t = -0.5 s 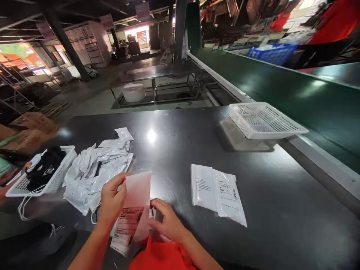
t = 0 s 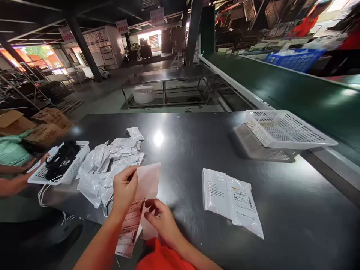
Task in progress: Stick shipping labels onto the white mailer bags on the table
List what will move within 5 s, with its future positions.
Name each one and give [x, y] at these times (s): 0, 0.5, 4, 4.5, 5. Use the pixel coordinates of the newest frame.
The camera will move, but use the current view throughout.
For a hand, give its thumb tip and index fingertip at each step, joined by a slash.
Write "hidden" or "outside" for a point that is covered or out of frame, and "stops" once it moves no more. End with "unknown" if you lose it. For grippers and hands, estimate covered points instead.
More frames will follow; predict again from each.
white mailer bag: [216, 192] [216, 192] [216, 192] [220, 190] [258, 198]
strip of label backing paper: [139, 206] [150, 227] hidden hidden [153, 210]
printed shipping label: [130, 227] [140, 222] [217, 187] [220, 189] [259, 199]
left hand: [139, 171]/[144, 171] [135, 186]/[126, 168] unknown
right hand: [144, 212]/[145, 205] [153, 199]/[152, 199] [211, 197]/[215, 191] [209, 201]/[214, 193] [240, 201]/[242, 198]

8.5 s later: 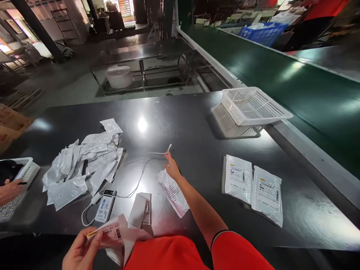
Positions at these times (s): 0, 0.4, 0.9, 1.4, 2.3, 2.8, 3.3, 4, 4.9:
white mailer bag: [173, 193] [175, 194] [178, 190] [182, 183] [184, 186] [184, 186] [184, 186] [184, 186] [182, 183]
strip of label backing paper: hidden [120, 234] [122, 235] [122, 233] [130, 245] [126, 223] [121, 233] [125, 226] [125, 228]
printed shipping label: hidden [109, 230] [112, 230] [117, 228] [126, 240] [226, 163] [202, 175] [184, 183] [182, 181]
white charging cable: [143, 171] [132, 169] stops
right hand: [167, 164]/[166, 153] [167, 183]/[165, 173] [167, 182]/[169, 171] [175, 183]/[176, 174] [130, 216]/[130, 217] [233, 156]/[237, 153] unknown

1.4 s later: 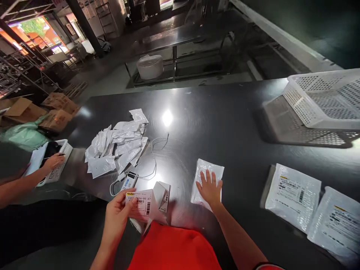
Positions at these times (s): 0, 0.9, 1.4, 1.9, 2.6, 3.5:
strip of label backing paper: [143, 210] [150, 221] [147, 203] [142, 210] [146, 205] [145, 207]
printed shipping label: [139, 204] [147, 216] [280, 171] [236, 179] [210, 185] [207, 182]
left hand: [135, 197]/[133, 189] [145, 204]/[146, 202] [141, 201]/[140, 199] [130, 194]/[128, 188] [136, 191]/[132, 188] [138, 193]/[135, 189]
right hand: [198, 181]/[200, 173] [152, 197]/[152, 198] [298, 164]/[303, 162] unknown

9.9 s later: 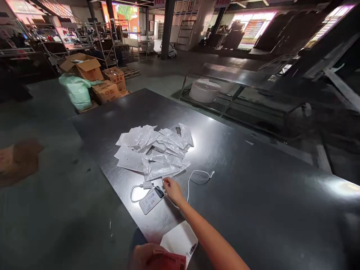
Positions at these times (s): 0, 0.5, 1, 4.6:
white mailer bag: [166, 168] [169, 162] outside outside
strip of label backing paper: [168, 260] [179, 261] [191, 263] outside
printed shipping label: [170, 261] [179, 259] [188, 258] outside
right hand: [163, 182]/[163, 183] [166, 165]/[166, 162] outside outside

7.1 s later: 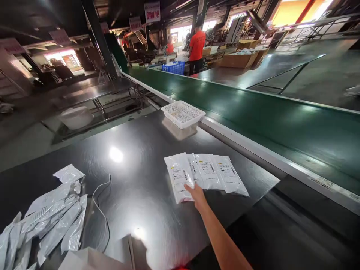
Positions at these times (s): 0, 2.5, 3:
white mailer bag: [194, 170] [194, 170] [190, 187]
printed shipping label: [193, 169] [193, 169] [189, 186]
right hand: [184, 184]/[184, 184] [221, 166]/[221, 168] [203, 196]/[200, 196]

